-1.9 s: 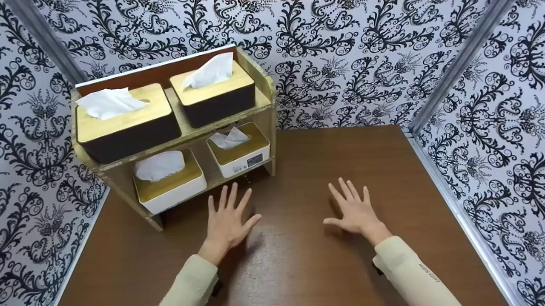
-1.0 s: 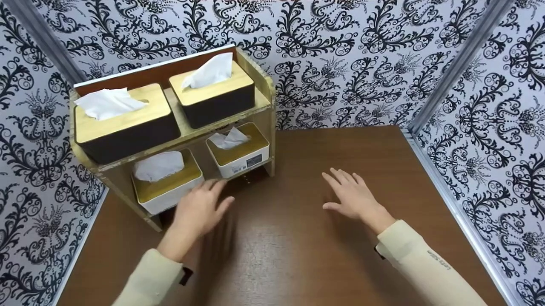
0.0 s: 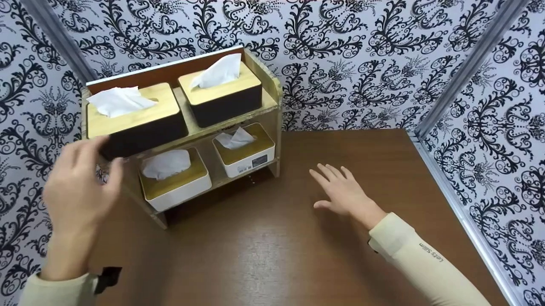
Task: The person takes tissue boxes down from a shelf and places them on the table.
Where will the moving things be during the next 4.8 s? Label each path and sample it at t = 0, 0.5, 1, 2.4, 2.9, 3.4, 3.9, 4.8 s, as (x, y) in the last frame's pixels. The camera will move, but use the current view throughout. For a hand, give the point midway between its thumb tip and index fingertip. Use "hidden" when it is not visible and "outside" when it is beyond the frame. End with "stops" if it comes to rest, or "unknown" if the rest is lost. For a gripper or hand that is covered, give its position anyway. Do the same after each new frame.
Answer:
wooden two-tier shelf: (188, 136) (188, 136) (188, 136) (190, 136) (191, 136) (194, 135) (216, 128) (269, 118)
left hand: (114, 150) (98, 163) (100, 156) (99, 151) (100, 151) (105, 148) (129, 134) (190, 107)
right hand: (314, 190) (309, 189) (306, 191) (308, 193) (308, 192) (308, 192) (314, 192) (330, 196)

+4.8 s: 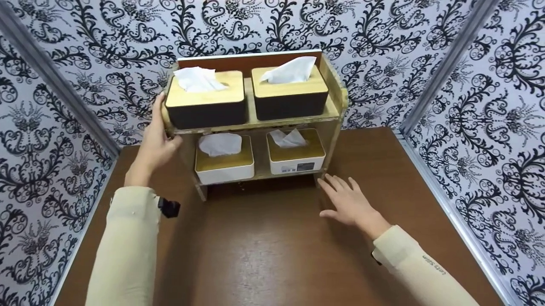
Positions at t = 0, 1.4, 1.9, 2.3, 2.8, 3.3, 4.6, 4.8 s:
left hand: (172, 117) (184, 111) stops
right hand: (321, 199) (320, 201) (315, 198) (314, 182) (315, 142) (319, 108) (307, 94) (307, 99)

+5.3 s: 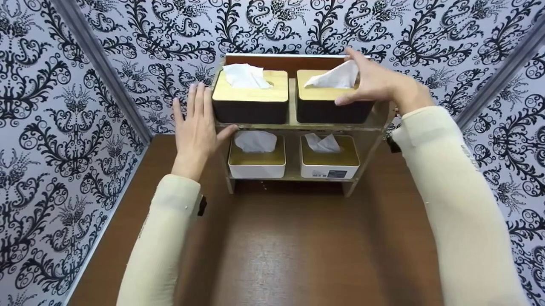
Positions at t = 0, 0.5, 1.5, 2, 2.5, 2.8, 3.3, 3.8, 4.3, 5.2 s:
black tissue box with wooden lid: (335, 95) (335, 95) (335, 95) (335, 95) (335, 95) (335, 95) (336, 94) (343, 101) (348, 117) (336, 161)
right hand: (342, 75) (334, 86) (322, 95) (321, 95) (322, 95) (321, 97) (323, 96) (333, 104) (342, 125) (336, 173)

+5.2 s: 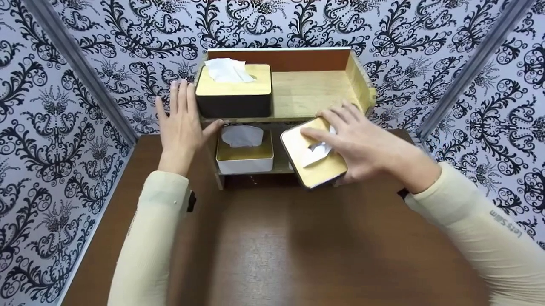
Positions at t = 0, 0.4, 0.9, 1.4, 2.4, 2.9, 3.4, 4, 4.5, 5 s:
black tissue box with wooden lid: (320, 150) (314, 175) (306, 192) (311, 201) (375, 203) (386, 206) (390, 210) (392, 213) (388, 216) (388, 216)
right hand: (321, 161) (315, 181) (305, 198) (312, 208) (372, 209) (384, 211) (388, 217) (388, 218) (385, 218) (375, 209)

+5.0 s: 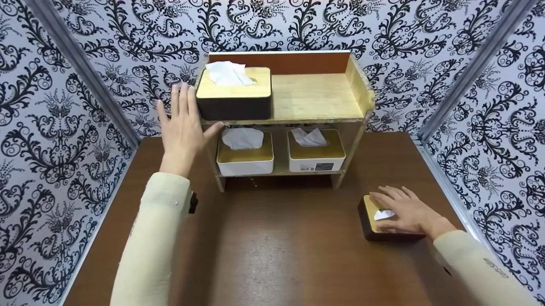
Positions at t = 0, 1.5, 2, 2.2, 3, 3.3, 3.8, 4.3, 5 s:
right hand: (375, 212) (304, 191) (284, 160) (280, 145) (273, 96) (260, 91) (248, 91) (234, 97) (227, 94)

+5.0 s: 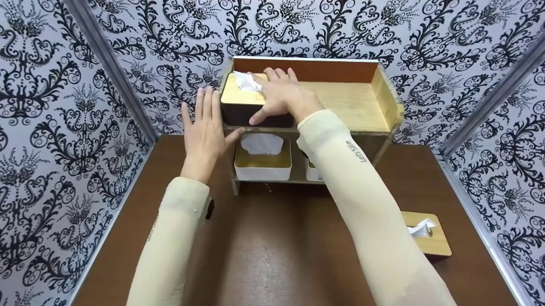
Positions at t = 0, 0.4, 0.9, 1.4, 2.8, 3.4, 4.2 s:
black tissue box with wooden lid: (258, 99) (258, 100) (260, 100) (265, 97) (295, 134) (304, 153) (319, 173)
right hand: (251, 98) (251, 98) (253, 100) (256, 98) (291, 140) (301, 160) (317, 182)

